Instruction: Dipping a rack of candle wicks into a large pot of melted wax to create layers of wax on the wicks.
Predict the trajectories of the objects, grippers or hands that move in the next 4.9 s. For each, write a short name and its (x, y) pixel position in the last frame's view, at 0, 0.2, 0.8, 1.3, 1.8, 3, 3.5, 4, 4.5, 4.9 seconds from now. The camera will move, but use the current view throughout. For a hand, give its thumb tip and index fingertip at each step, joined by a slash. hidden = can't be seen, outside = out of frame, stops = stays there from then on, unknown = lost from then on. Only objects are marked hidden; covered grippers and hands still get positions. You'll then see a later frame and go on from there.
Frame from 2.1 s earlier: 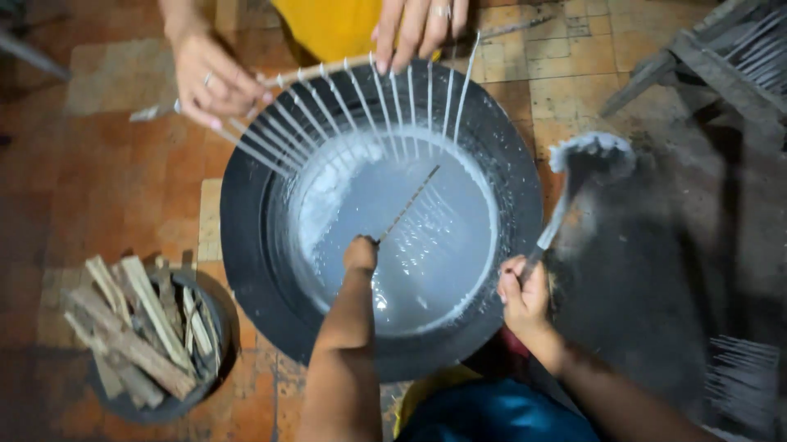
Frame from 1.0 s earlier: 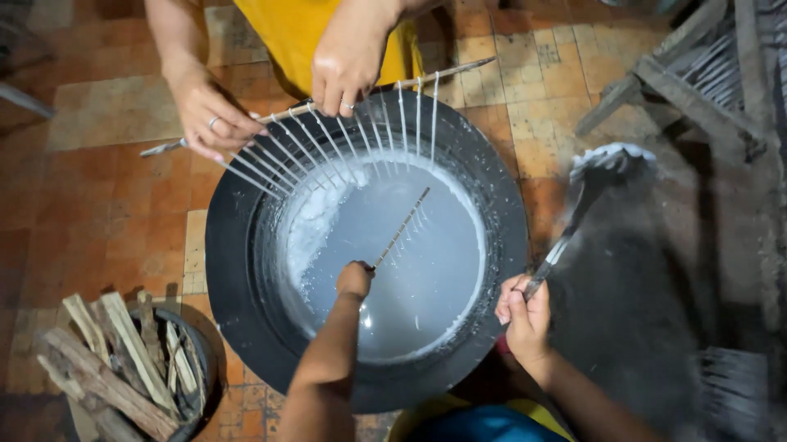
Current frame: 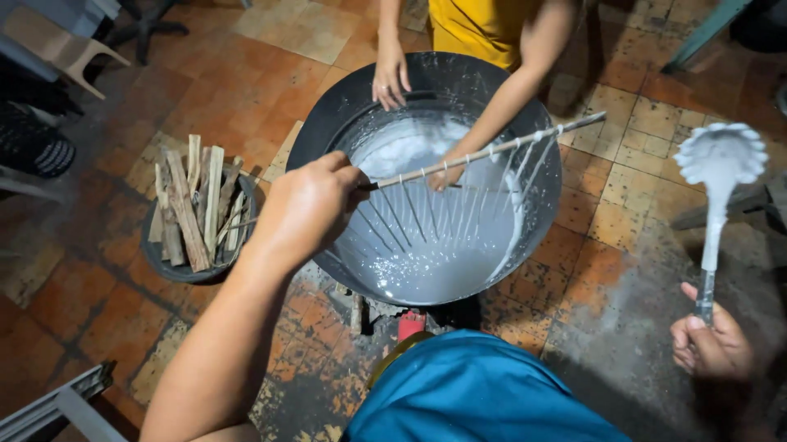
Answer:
wax-coated pasta spoon: (716, 221) (669, 236) (572, 252) (484, 245) (494, 242) (465, 234) (412, 235) (474, 257) (470, 262) (471, 252)
wooden rod with hanging wicks: (387, 183) (370, 173) (334, 136) (321, 130) (326, 131) (306, 105) (352, 95) (410, 190) (412, 209) (413, 212)
left hand: (354, 191)/(357, 185) (340, 178)/(347, 175) (283, 156)/(284, 142) (287, 146)/(280, 133) (298, 141)/(295, 134) (276, 116)/(275, 109) (327, 99)/(316, 98) (402, 194)/(396, 193) (411, 209)/(409, 211) (410, 213)/(410, 216)
right hand: (690, 322)/(686, 288) (692, 326)/(677, 293) (657, 300)/(636, 311) (530, 250)/(508, 247) (522, 248)/(520, 261) (484, 242)/(493, 252) (449, 251)/(430, 243) (523, 299)/(502, 279) (518, 322)/(494, 285) (522, 320)/(498, 273)

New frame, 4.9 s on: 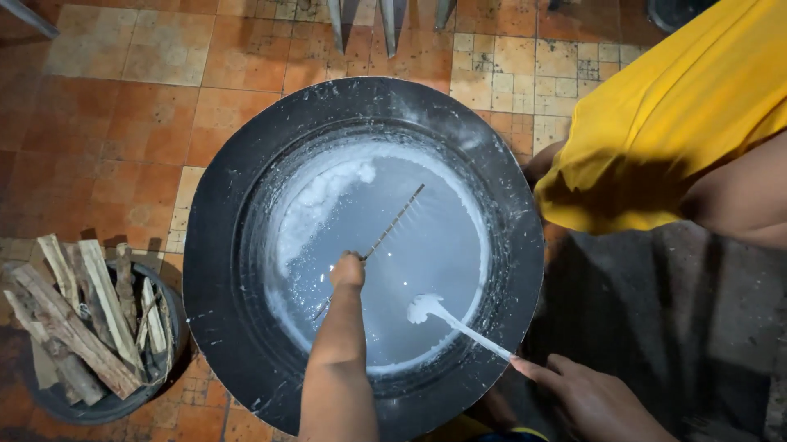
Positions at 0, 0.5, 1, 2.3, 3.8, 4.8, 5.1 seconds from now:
wax-coated pasta spoon: (465, 330) (491, 316) (553, 274) (570, 276) (560, 54) outside outside
wooden rod with hanging wicks: (365, 257) (355, 250) (283, 171) (376, 265) (311, 272) (236, 337) (248, 336)
left hand: (363, 260)/(363, 261) (350, 258)/(349, 255) (255, 185)/(248, 188) (376, 269)/(371, 267) (284, 328)/(273, 310) outside/(125, 428) outside/(160, 416)
right hand: (555, 406)/(506, 350) (568, 391)/(545, 355) (584, 366)/(559, 325) (599, 379)/(584, 331) (583, 91)/(540, 99) (684, 29)/(636, 62) (683, 28)/(639, 63)

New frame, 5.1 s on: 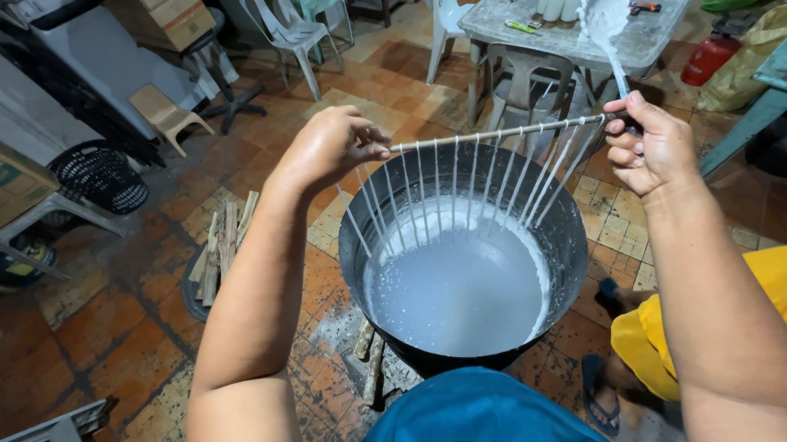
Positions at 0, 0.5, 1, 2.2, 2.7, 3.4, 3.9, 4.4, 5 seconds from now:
wax-coated pasta spoon: (617, 69) (614, 73) (590, 105) (580, 289) (599, 292) (570, 283) (637, 245) (540, 122) (530, 129)
wooden rod with hanging wicks: (418, 145) (403, 153) (418, 184) (439, 288) (436, 278) (405, 207) (393, 209) (405, 205) (410, 206)
left hand: (391, 154)/(387, 145) (357, 163)/(357, 157) (390, 196)/(389, 191) (430, 288)/(433, 291) (433, 281)/(430, 281) (394, 213)/(390, 208) (379, 216)/(379, 212) (375, 214)/(375, 208) (383, 209)/(383, 207)
right hand: (627, 96)/(611, 109) (624, 98)/(608, 110) (590, 126)/(572, 135) (577, 365)/(602, 336) (621, 373)/(619, 348) (625, 316)/(607, 304) (686, 315)/(671, 284) (537, 194)/(533, 184) (534, 191)/(530, 185)

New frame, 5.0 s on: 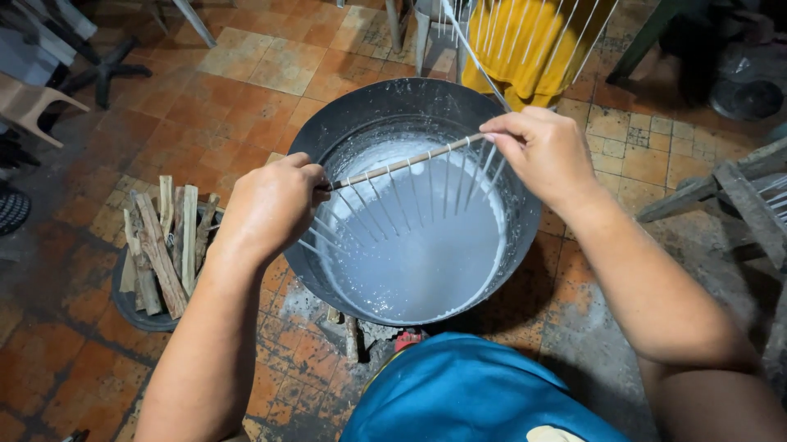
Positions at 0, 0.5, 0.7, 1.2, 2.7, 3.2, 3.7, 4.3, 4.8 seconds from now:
wax-coated pasta spoon: (475, 59) (629, 141) (621, 187) (479, 243) (398, 222) (443, 283) (363, 246) (460, 258) (497, 294)
wooden rod with hanging wicks: (350, 182) (328, 166) (297, 152) (244, 159) (220, 180) (218, 180) (221, 173) (276, 135) (374, 221)
left hand: (319, 193)/(319, 189) (300, 182)/(297, 176) (268, 169)/(270, 167) (219, 183)/(210, 169) (198, 193)/(195, 179) (193, 196)/(188, 188) (202, 189)/(183, 182) (249, 149)/(239, 141) (359, 223)/(354, 223)
right hand: (488, 134)/(483, 128) (675, 204)/(671, 145) (669, 226)/(646, 199) (494, 236)/(506, 242) (431, 225)/(409, 223) (458, 270)/(460, 279) (381, 255)/(370, 251) (511, 298)/(497, 278) (540, 340)/(532, 320)

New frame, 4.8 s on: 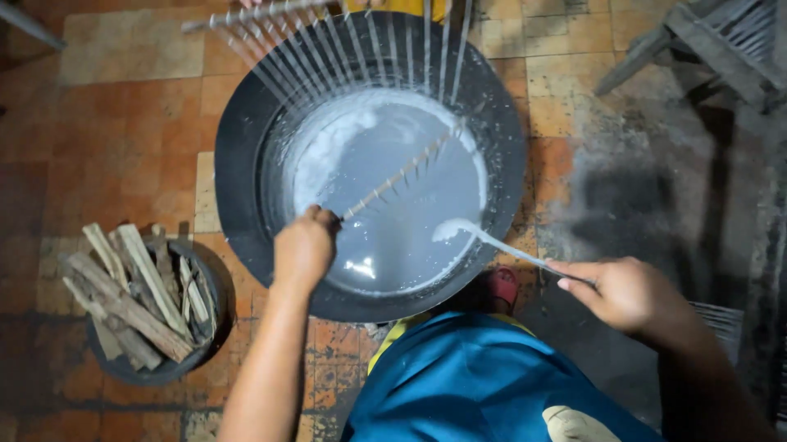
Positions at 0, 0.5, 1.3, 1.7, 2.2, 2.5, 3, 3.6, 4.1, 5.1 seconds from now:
wax-coated pasta spoon: (507, 249) (487, 255) (500, 284) (603, 310) (679, 410) outside outside outside outside outside
wooden rod with hanging wicks: (348, 215) (364, 212) (373, 227) (383, 251) (389, 302) (365, 316) (323, 179) outside outside outside
left hand: (333, 224)/(328, 226) (359, 220)/(358, 221) (361, 235)/(355, 234) (359, 243)/(357, 236) (356, 271)/(349, 261) (331, 279)/(326, 259) (401, 163)/(425, 158) outside outside outside
right hand: (566, 285)/(550, 263) (545, 300)/(531, 276) (549, 350)/(543, 315) (623, 426)/(633, 394) outside outside outside outside outside outside

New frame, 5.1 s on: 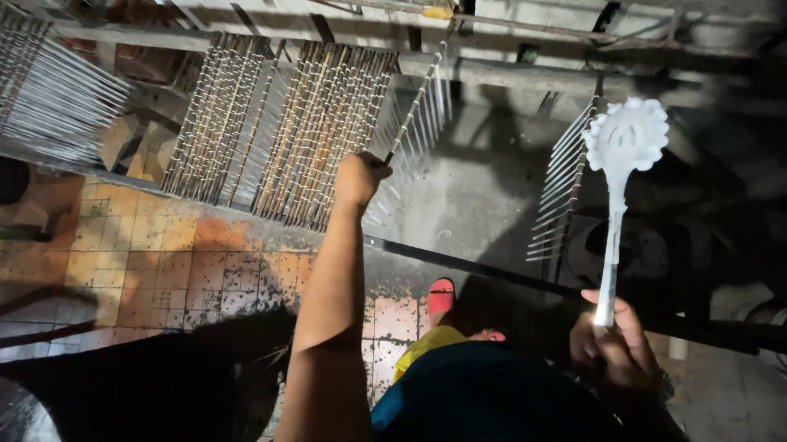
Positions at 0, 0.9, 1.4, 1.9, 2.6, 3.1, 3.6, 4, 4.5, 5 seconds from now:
wax-coated pasta spoon: (616, 219) (581, 206) (580, 211) (576, 209) (685, 196) (628, 189) (616, 197) (663, 220) (599, 163) (201, 134)
wooden rod with hanging wicks: hidden hidden hidden hidden hidden (365, 153) (366, 144) (363, 136) (233, 205) outside
left hand: (392, 171)/(385, 165) (383, 179)/(374, 177) (381, 182)/(373, 180) (382, 182)/(376, 182) (367, 180)/(360, 178) (322, 216)/(326, 223) (331, 218)/(331, 217) (333, 216)/(329, 222) (233, 250)/(213, 256) outside
right hand: (599, 328)/(586, 292) (571, 307)/(554, 281) (563, 316)/(551, 286) (561, 311)/(546, 283) (638, 312)/(631, 271) (604, 300)/(592, 263) (593, 306)/(585, 267) (634, 331)/(624, 290) (597, 267)/(602, 213) (243, 183)/(233, 164)

